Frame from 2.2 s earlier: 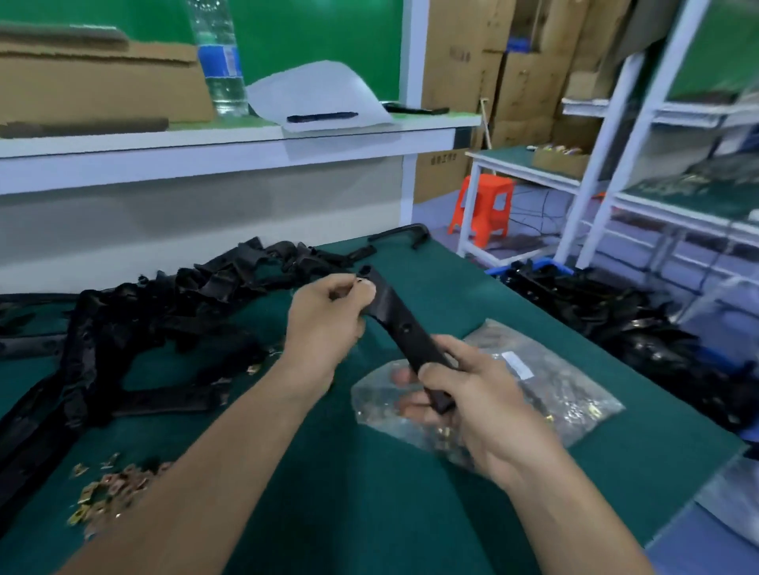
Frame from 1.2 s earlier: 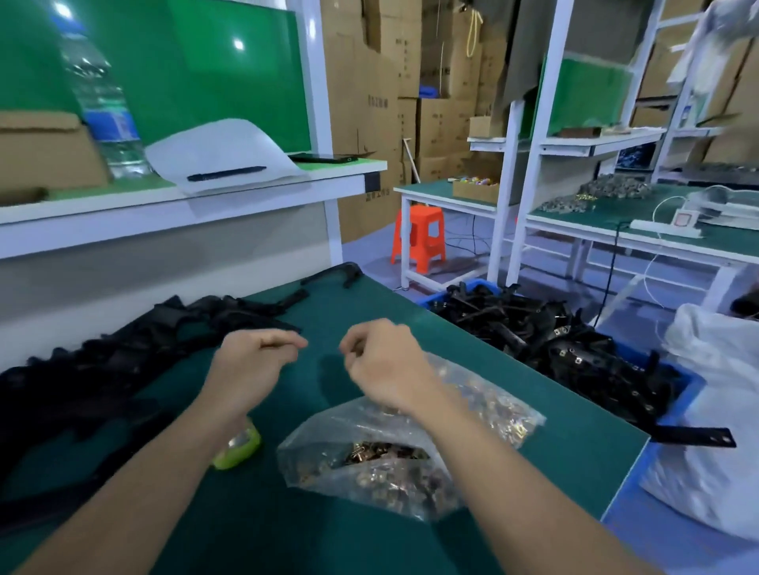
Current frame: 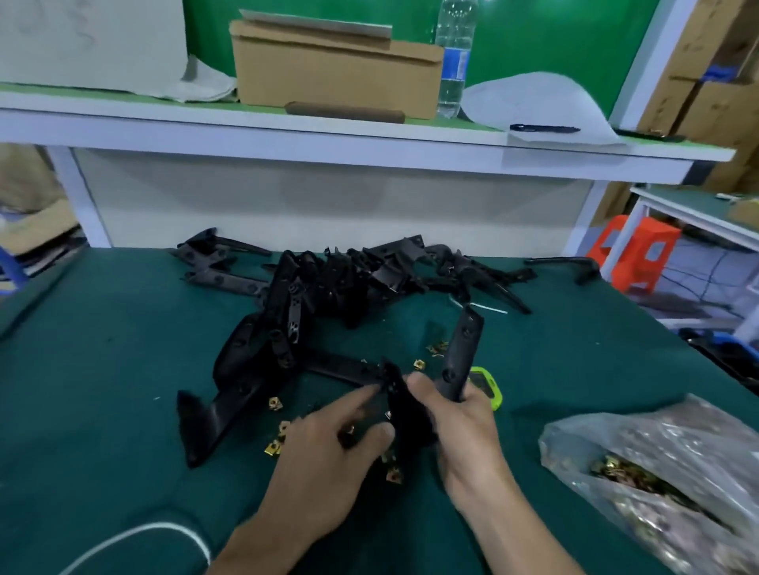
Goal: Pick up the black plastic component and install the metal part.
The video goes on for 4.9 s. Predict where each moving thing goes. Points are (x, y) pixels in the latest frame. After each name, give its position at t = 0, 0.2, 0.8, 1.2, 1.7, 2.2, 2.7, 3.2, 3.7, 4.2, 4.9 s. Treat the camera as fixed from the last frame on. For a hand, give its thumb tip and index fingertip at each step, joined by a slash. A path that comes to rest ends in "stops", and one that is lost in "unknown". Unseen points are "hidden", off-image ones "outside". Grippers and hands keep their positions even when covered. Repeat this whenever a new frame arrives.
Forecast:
black plastic bracket: (441, 382) (412, 401) (374, 456) (406, 416) (435, 406) (424, 404) (415, 419) (409, 428) (415, 424) (414, 411) (410, 415)
left hand: (392, 427)/(383, 381) (371, 421)/(386, 389) (340, 445)/(375, 442) (377, 460)/(400, 398) (385, 471)/(397, 461) (358, 427)/(368, 399) (373, 443)/(389, 429) (384, 451)/(363, 460) (375, 439)/(377, 441) (366, 426)/(377, 439) (364, 424)/(374, 435)
right hand: (403, 373)/(413, 386) (380, 419)/(384, 412) (377, 446)/(375, 371) (400, 454)/(401, 371) (423, 441)/(425, 368) (410, 443)/(407, 415) (382, 446)/(387, 433) (376, 453)/(375, 454) (378, 465)/(379, 448) (381, 458)/(383, 441) (372, 450)/(368, 439)

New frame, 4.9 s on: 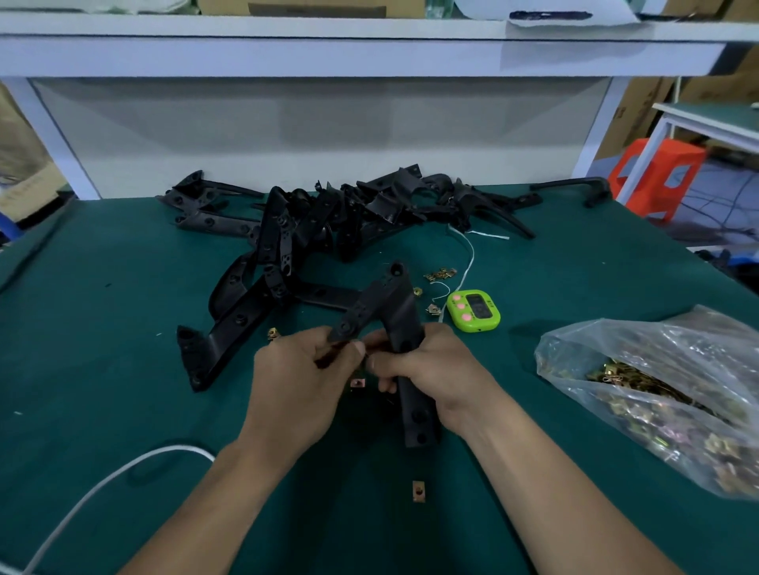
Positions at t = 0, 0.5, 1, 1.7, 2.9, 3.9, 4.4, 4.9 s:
black plastic bracket: (403, 332) (391, 344) (388, 352) (415, 332) (399, 353) (400, 363) stops
small brass clip nut: hidden hidden hidden (346, 335) (355, 342) (363, 361) (367, 363) (371, 364)
left hand: (357, 341)/(366, 349) (361, 346)/(359, 371) (357, 349)/(336, 386) (344, 342)/(349, 326) (349, 345)/(355, 330) (361, 367)/(364, 336) (371, 369)/(374, 339) (370, 374)/(370, 343)
right hand: (367, 367)/(362, 356) (362, 390)/(366, 384) (359, 400)/(367, 390) (420, 358)/(433, 367) (415, 379)/(416, 373) (432, 380)/(429, 378) stops

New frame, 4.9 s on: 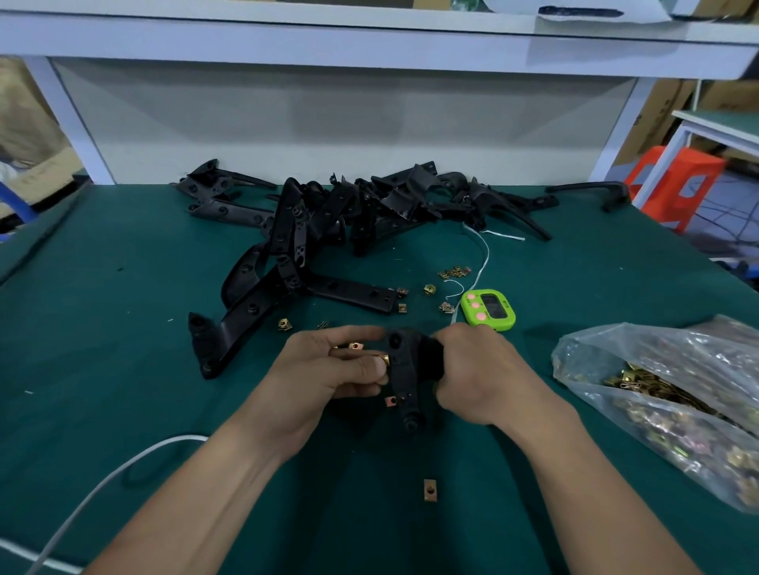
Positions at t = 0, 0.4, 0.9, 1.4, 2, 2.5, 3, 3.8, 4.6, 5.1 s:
black plastic bracket: (415, 362) (413, 362) (424, 343) (440, 336) (435, 340) (434, 339) (431, 338) (429, 342) (424, 359) (417, 356)
small brass clip nut: (385, 359) (387, 360) (406, 326) (426, 320) (420, 323) (419, 322) (417, 323) (415, 324) (406, 346) (402, 336)
small brass clip nut: hidden hidden hidden hidden hidden hidden hidden (383, 360) (400, 387) (413, 379)
left hand: (385, 368)/(385, 338) (387, 365)/(391, 342) (378, 338)/(385, 323) (391, 380)/(397, 381) (377, 378)/(388, 357) (370, 336)/(379, 345) (367, 335)/(380, 330) (370, 359)/(400, 346) (397, 383)/(409, 350) (413, 364)/(418, 340)
right hand: (449, 380)/(443, 375) (443, 376)/(439, 363) (445, 359)/(446, 346) (455, 352)/(466, 343) (444, 351)/(454, 341) (445, 353)/(452, 342) (437, 356)/(439, 343) (433, 358)/(437, 348) (434, 377)/(437, 372) (416, 381)/(424, 369)

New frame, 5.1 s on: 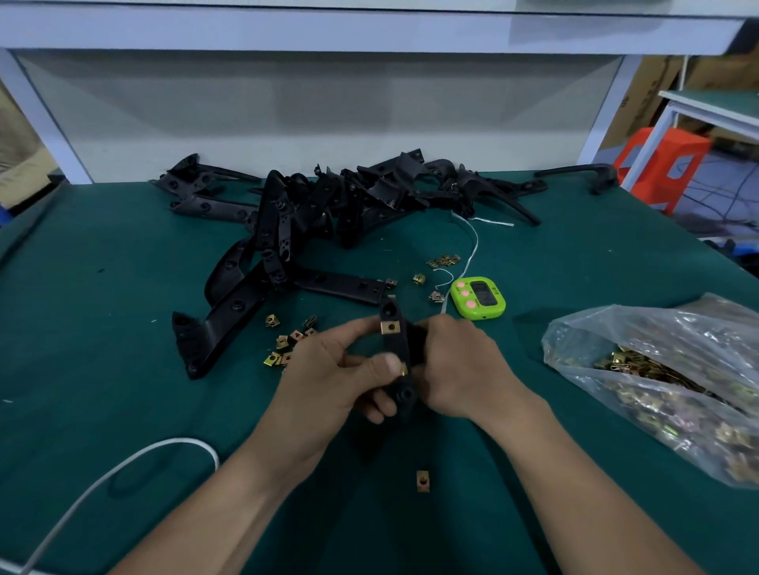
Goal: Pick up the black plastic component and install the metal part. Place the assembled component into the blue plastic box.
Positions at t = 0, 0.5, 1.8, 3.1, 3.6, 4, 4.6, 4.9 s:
black plastic bracket: hidden hidden hidden (370, 194) (444, 266) (439, 331) (441, 331) (449, 306)
small brass clip nut: (390, 327) (393, 309) hidden hidden hidden hidden hidden hidden
small brass clip nut: (402, 370) (396, 349) hidden hidden hidden hidden hidden hidden
left hand: (401, 354)/(406, 330) (386, 340)/(400, 315) (751, 248)/outside (338, 343)/(359, 333) (346, 326)/(346, 326) (348, 312)/(358, 302) (336, 324)/(348, 295) (339, 312)/(319, 259)
right hand: (407, 371)/(415, 359) (407, 351)/(421, 340) outside (400, 201)/(368, 186) (446, 256)/(444, 240) (421, 308)/(403, 289) (429, 357)/(437, 325) (436, 315)/(438, 298)

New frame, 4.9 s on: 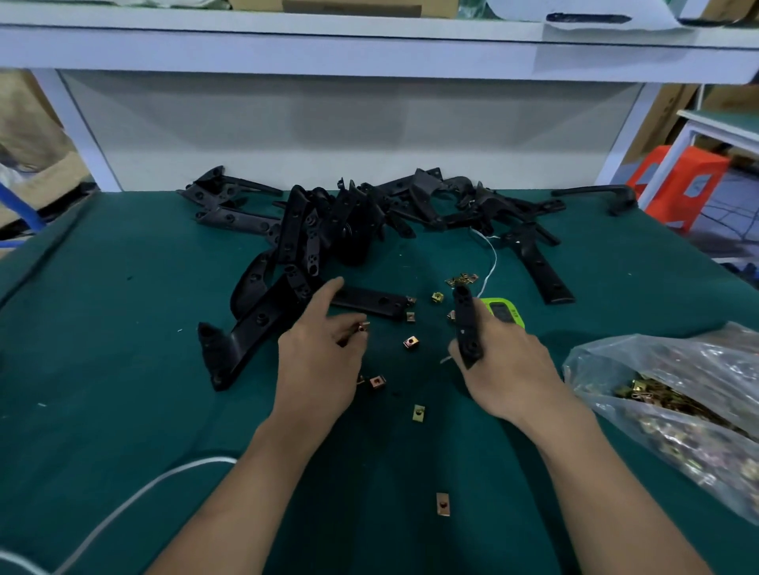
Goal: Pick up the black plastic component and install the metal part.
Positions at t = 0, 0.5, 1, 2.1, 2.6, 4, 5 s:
black plastic bracket: (470, 328) (442, 343) (440, 340) (431, 358) (422, 365) (454, 337) (445, 342)
small copper-colored clip nut: (363, 326) (384, 332) (407, 339) (409, 347) (410, 348) (445, 315) (434, 324)
left hand: (361, 330)/(344, 277) (365, 335)/(375, 309) (400, 342)/(415, 328) (401, 346)/(400, 339) (420, 351)/(415, 311) (411, 355)/(419, 356) (434, 375)/(427, 364)
right hand: (456, 337)/(459, 320) (448, 356)/(440, 331) (464, 341)/(445, 314) (452, 356)/(426, 338) (417, 360)/(394, 326) (463, 350)/(447, 307) (455, 347)/(433, 313)

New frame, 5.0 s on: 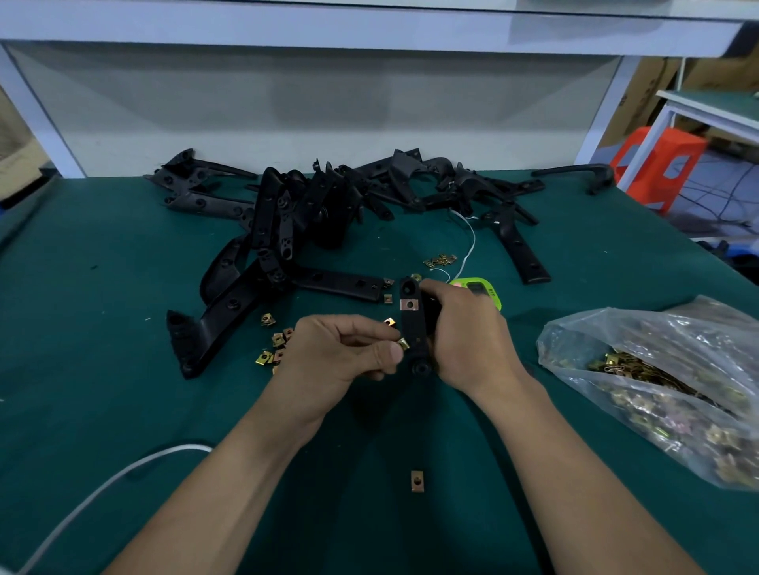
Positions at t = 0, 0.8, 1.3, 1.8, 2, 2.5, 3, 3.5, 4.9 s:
black plastic bracket: (421, 322) (418, 331) (405, 341) (398, 340) (392, 336) (388, 337) (405, 314) (410, 306) (521, 283)
small copper-colored clip nut: (409, 305) (405, 313) (389, 325) (386, 317) (378, 313) (372, 315) (393, 296) (380, 274) hidden
small brass clip nut: (403, 344) (399, 357) (400, 358) (402, 360) (399, 355) (397, 356) (398, 337) (365, 309) hidden
left hand: (406, 354)/(400, 344) (397, 368)/(406, 347) (403, 372)/(404, 341) (406, 363)/(390, 348) (403, 353)/(387, 355) (401, 361)/(378, 364) (389, 336)/(391, 350) (386, 324)/(374, 314) (467, 245)/(455, 228)
right hand: (431, 327)/(408, 293) (432, 326)/(408, 302) (424, 338)/(398, 322) (373, 353)/(376, 315) (365, 359)/(372, 345) (369, 351)/(361, 328) (424, 331)/(405, 263) (389, 320)/(393, 277) (557, 313)/(554, 280)

